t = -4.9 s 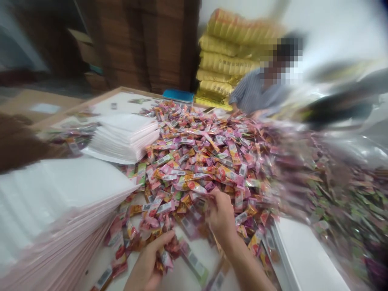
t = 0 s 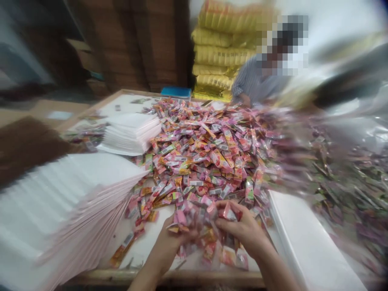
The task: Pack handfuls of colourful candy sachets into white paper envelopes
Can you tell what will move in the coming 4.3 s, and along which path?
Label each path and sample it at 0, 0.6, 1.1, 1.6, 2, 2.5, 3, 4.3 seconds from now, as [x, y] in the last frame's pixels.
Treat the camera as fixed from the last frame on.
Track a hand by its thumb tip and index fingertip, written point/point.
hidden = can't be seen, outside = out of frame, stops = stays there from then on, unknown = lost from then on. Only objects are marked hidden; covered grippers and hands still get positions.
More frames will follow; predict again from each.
handful of colourful candy sachets: [181, 226] [142, 241] [166, 244] [152, 243] [150, 245] [151, 239] [169, 240] [173, 230]
left hand: [198, 232]/[193, 225] [153, 227]/[152, 222] [176, 230]/[178, 226] [163, 233]/[165, 224] [159, 231]/[161, 223] [164, 241]/[160, 229] [174, 229]/[177, 228] [185, 236]/[182, 226]
right hand: [218, 221]/[218, 213] [188, 228]/[190, 212] [204, 204]/[192, 209] [195, 231]/[188, 214] [177, 230]/[182, 214] [175, 235]/[179, 229] [204, 223]/[205, 221] [190, 223]/[192, 212]

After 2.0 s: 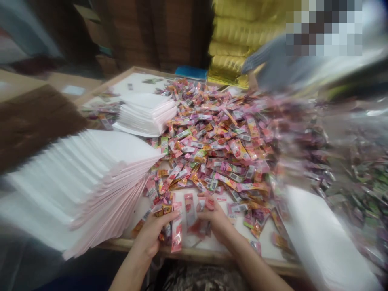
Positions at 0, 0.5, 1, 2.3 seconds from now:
handful of colourful candy sachets: [170, 222] [173, 217] [191, 221] [194, 212]
left hand: [178, 211]/[179, 203] [185, 221]/[180, 209] [196, 211]/[197, 210] [207, 219]/[203, 209]
right hand: [197, 212]/[200, 197] [196, 216]/[198, 211] [227, 208]/[226, 206] [213, 207]/[213, 197]

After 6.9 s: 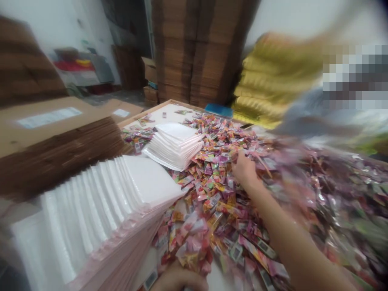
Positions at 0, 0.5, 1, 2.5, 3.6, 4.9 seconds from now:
handful of colourful candy sachets: hidden [191, 258] [194, 259] [212, 260] outside outside
right hand: [231, 162]/[232, 157] [272, 190]/[268, 173] [214, 198]/[215, 201] [217, 244]/[220, 239] [232, 274]/[216, 258] outside/[227, 266]

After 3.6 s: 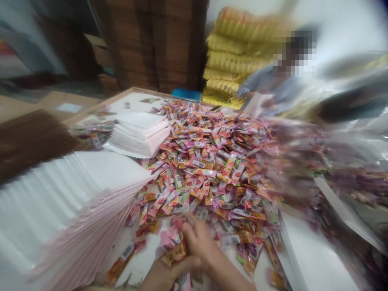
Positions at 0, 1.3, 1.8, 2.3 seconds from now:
handful of colourful candy sachets: [176, 245] [178, 245] [177, 253] [178, 247]
left hand: [197, 258]/[196, 245] [190, 255]/[187, 243] unknown
right hand: [182, 224]/[175, 219] [184, 245]/[184, 222] [194, 238]/[193, 237] [191, 228]/[192, 232]

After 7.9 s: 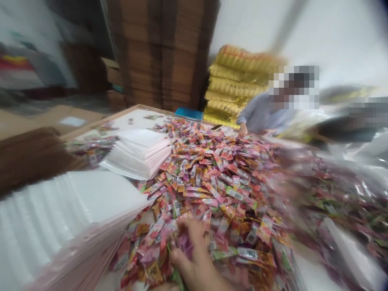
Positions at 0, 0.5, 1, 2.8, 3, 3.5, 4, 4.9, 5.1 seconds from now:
handful of colourful candy sachets: [173, 259] outside outside [240, 271] [246, 257] outside outside outside outside
white paper envelope: [109, 194] [109, 194] [109, 194] [119, 194] [117, 202] outside outside outside outside
right hand: [173, 250]/[180, 222] [177, 189]/[181, 187] outside [240, 287]/[238, 258] [245, 269]/[241, 237] outside outside outside outside

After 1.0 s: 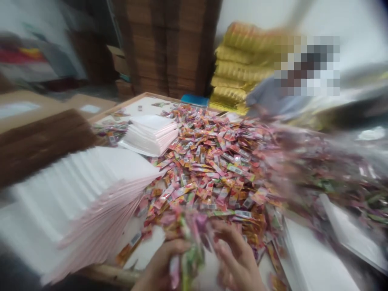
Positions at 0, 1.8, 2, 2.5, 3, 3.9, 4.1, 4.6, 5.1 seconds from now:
handful of colourful candy sachets: [191, 247] [234, 221] [239, 208] [236, 247] [232, 245] [241, 245] [236, 243] [233, 250] [229, 259]
white paper envelope: [126, 165] [136, 164] [136, 169] [188, 233] [179, 252] [180, 237] [185, 267] [177, 232] [212, 214]
left hand: [196, 246]/[198, 247] [149, 168]/[145, 168] [146, 165]/[148, 166] [223, 248]/[223, 251] [221, 243]/[222, 238] [242, 229]/[235, 223] unknown
right hand: [215, 253]/[210, 229] [233, 230]/[233, 213] [237, 215]/[236, 195] [246, 264]/[250, 241] [242, 259]/[245, 240] [233, 257]/[231, 248] [224, 258]/[222, 245] [225, 259]/[225, 239] [229, 275]/[232, 254]

